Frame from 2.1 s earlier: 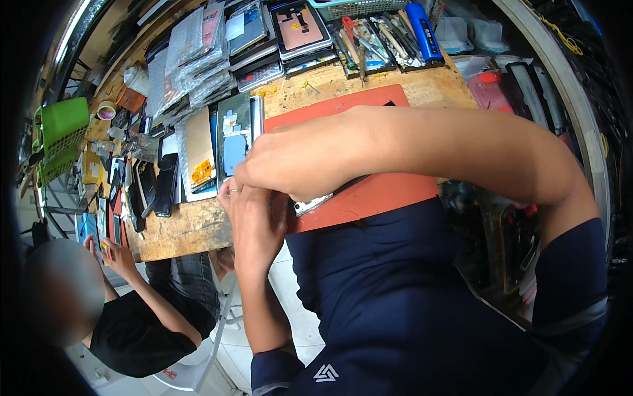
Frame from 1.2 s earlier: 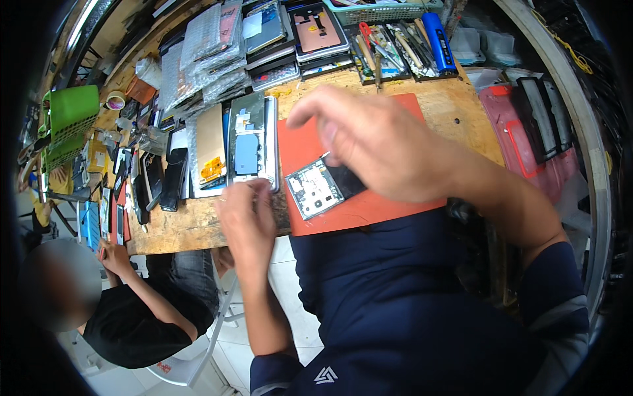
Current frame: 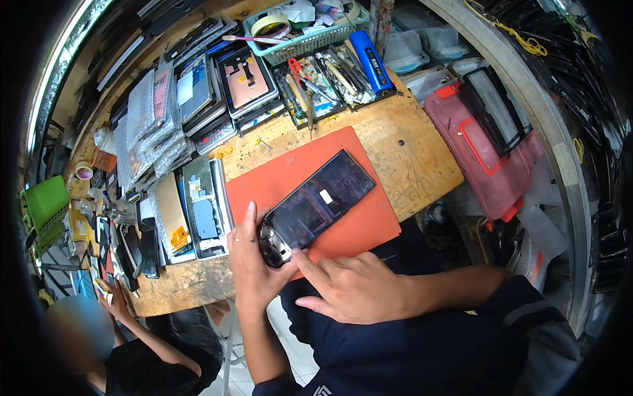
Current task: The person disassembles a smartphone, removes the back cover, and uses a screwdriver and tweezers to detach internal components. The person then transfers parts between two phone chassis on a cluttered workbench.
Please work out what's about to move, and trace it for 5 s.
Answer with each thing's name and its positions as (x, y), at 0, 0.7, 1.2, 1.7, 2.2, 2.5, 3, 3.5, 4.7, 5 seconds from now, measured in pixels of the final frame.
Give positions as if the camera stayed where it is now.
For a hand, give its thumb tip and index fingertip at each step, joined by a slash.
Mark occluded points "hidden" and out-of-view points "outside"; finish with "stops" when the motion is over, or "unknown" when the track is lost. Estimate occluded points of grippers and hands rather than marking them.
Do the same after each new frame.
left hand: (302, 255)/(249, 201) (303, 254)/(252, 209) (304, 255)/(254, 212) (304, 256)/(244, 215) (304, 258)/(239, 216) (302, 258)/(239, 217) (301, 260)/(236, 219) (295, 260)/(231, 219) (307, 255)/(246, 211) (307, 256)/(244, 213)
right hand: (304, 304)/(299, 252) (317, 294)/(322, 238) (307, 298)/(307, 245) (316, 300)/(317, 251) (314, 302)/(316, 255) (324, 290)/(330, 242) (317, 266)/(327, 211) (300, 283)/(301, 232) (302, 296)/(293, 246) (306, 307)/(298, 260)

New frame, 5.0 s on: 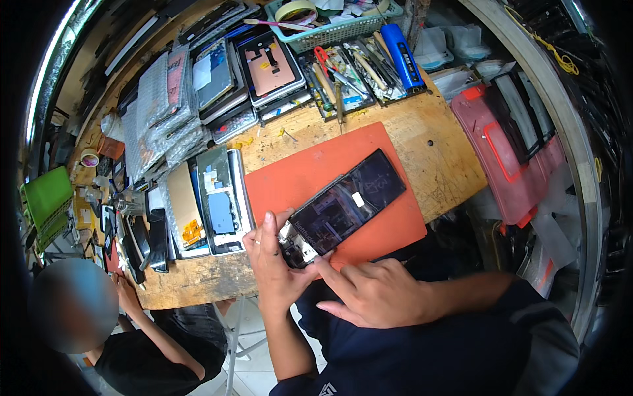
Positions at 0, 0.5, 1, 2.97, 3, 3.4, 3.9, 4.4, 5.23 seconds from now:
open phone chassis with circuit boards: (296, 247) (295, 246) (291, 245) (299, 243) (300, 243) (321, 223) (320, 226) (323, 218) (277, 204)
phone display assembly with blue inner frame: (348, 202) (346, 202) (347, 201) (347, 205) (347, 203) (356, 186) (353, 196) (391, 170) (385, 173)
brass screwdriver: hidden hidden hidden hidden hidden hidden hidden (408, 152) (416, 190)
left hand: (326, 254)/(266, 210) (324, 252)/(265, 206) (255, 259)/(251, 259) (263, 248)/(259, 247) (263, 251)/(259, 251) (292, 239)/(287, 238) (296, 231)/(290, 225) (313, 234)/(284, 195) (314, 198)/(323, 182)
right hand: (326, 307)/(320, 260) (406, 204)/(420, 164) (423, 171)/(423, 151) (369, 223)/(337, 182) (370, 219)/(339, 180) (371, 209)/(349, 175) (369, 221)/(345, 183) (398, 185)/(367, 169) (450, 126)/(380, 171)

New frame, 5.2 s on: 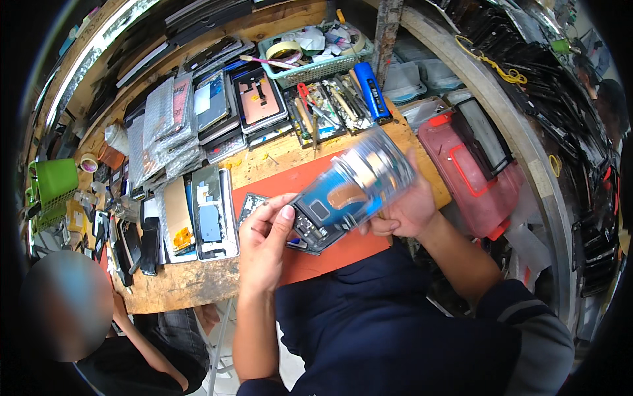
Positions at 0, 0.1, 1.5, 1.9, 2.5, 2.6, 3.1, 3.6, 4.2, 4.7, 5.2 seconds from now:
open phone chassis with circuit boards: (259, 212) (259, 212) (279, 240) (279, 238) (276, 240) (276, 240) (274, 240) (270, 238) stops
phone display assembly with blue inner frame: (351, 190) (334, 178) (304, 207) stops
brass screwdriver: (378, 204) (379, 207) hidden (392, 221) (299, 261) (299, 262) hidden hidden hidden hidden (293, 264)
left hand: (289, 209)/(298, 197) (292, 217)/(295, 203) (305, 287)/(270, 269) (302, 291)/(293, 283) (301, 289)/(284, 277) (301, 289)/(285, 277) (303, 293)/(282, 280) (307, 290)/(288, 277) (307, 280)/(289, 277) (303, 282)/(286, 277) (294, 285)/(290, 282)
right hand: (409, 148)/(346, 189) (396, 164)/(346, 192) (390, 163)/(381, 155) (380, 220)/(380, 211) (312, 259)/(306, 259) (311, 258)/(305, 259) (307, 261)/(302, 261) (300, 275)/(296, 268) (310, 276)/(299, 275) (311, 272)/(295, 260) (313, 265)/(305, 261)

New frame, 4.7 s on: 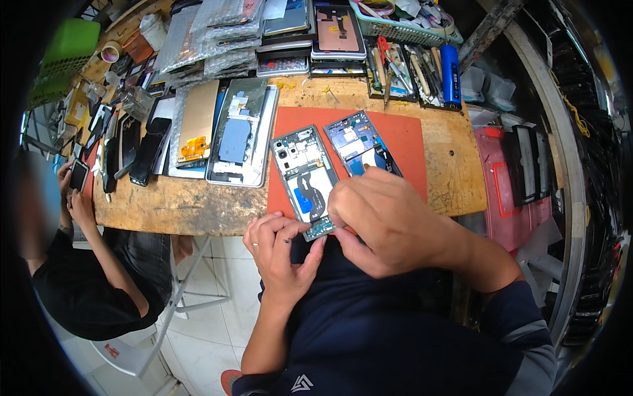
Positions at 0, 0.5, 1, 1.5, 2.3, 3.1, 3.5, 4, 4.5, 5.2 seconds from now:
left hand: (318, 241)/(305, 229) (311, 241)/(309, 237) (298, 240)/(292, 242) (305, 238)/(299, 236) (309, 237)/(301, 235) (284, 232)/(278, 229) (296, 239)/(289, 233) (313, 248)/(307, 244) (307, 239)/(302, 235) (308, 240)/(303, 236)
right hand: (347, 232)/(339, 212) (354, 224)/(353, 217) (331, 220)/(341, 213) (323, 243)/(321, 235) (349, 230)/(335, 224) (324, 227)/(328, 223) (315, 240)/(317, 235) (327, 246)/(314, 238) (338, 246)/(323, 242) (327, 234)/(330, 214)

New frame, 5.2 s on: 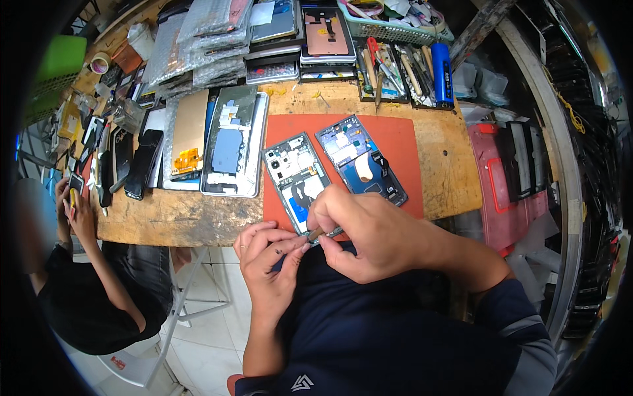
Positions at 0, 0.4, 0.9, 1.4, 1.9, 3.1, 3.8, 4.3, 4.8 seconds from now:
open phone chassis with circuit boards: (301, 184) (306, 190) (306, 190) (306, 190) (306, 190) (287, 195) (308, 188) stops
brass screwdriver: hidden (425, 165) (418, 165) (443, 158) stops
ejector pin on a yellow cord: (574, 117) (574, 117) (574, 117) (574, 117) (574, 117) (574, 117) (501, 134) (357, 276) (363, 274)
left hand: (305, 246)/(300, 242) (277, 135)/(275, 132) (250, 117)/(252, 115) (252, 251)/(251, 259) (250, 243)/(256, 230) (293, 243)/(292, 238) (310, 252)/(310, 244) (349, 284)/(351, 271) (306, 255)/(307, 247)
right hand: (323, 240)/(325, 221) (420, 160)/(435, 165) (421, 179)/(418, 171) (429, 85)/(424, 80) (410, 76)/(405, 69) (500, 79)/(515, 73) (516, 150)/(510, 135) (374, 269)/(358, 264) (349, 267)/(352, 261)

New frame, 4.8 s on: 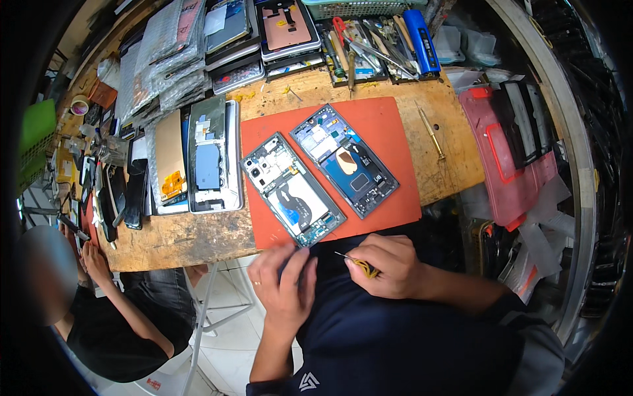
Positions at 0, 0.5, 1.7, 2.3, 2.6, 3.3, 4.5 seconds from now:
ejector pin on a yellow cord: (366, 267) (342, 274) (322, 243) (380, 274) hidden hidden hidden
left hand: (304, 257)/(303, 250) (292, 239)/(294, 236) (291, 235)/(296, 227) (287, 241)/(293, 230) (287, 246)/(285, 243) (321, 248)/(301, 238) (305, 266)/(289, 260)
right hand: (350, 263)/(351, 257) (328, 264)/(337, 256) (330, 250)/(334, 246) (371, 261)/(386, 263) (573, 46)/(574, 41) (513, 125)/(514, 100) (331, 247)/(322, 234)

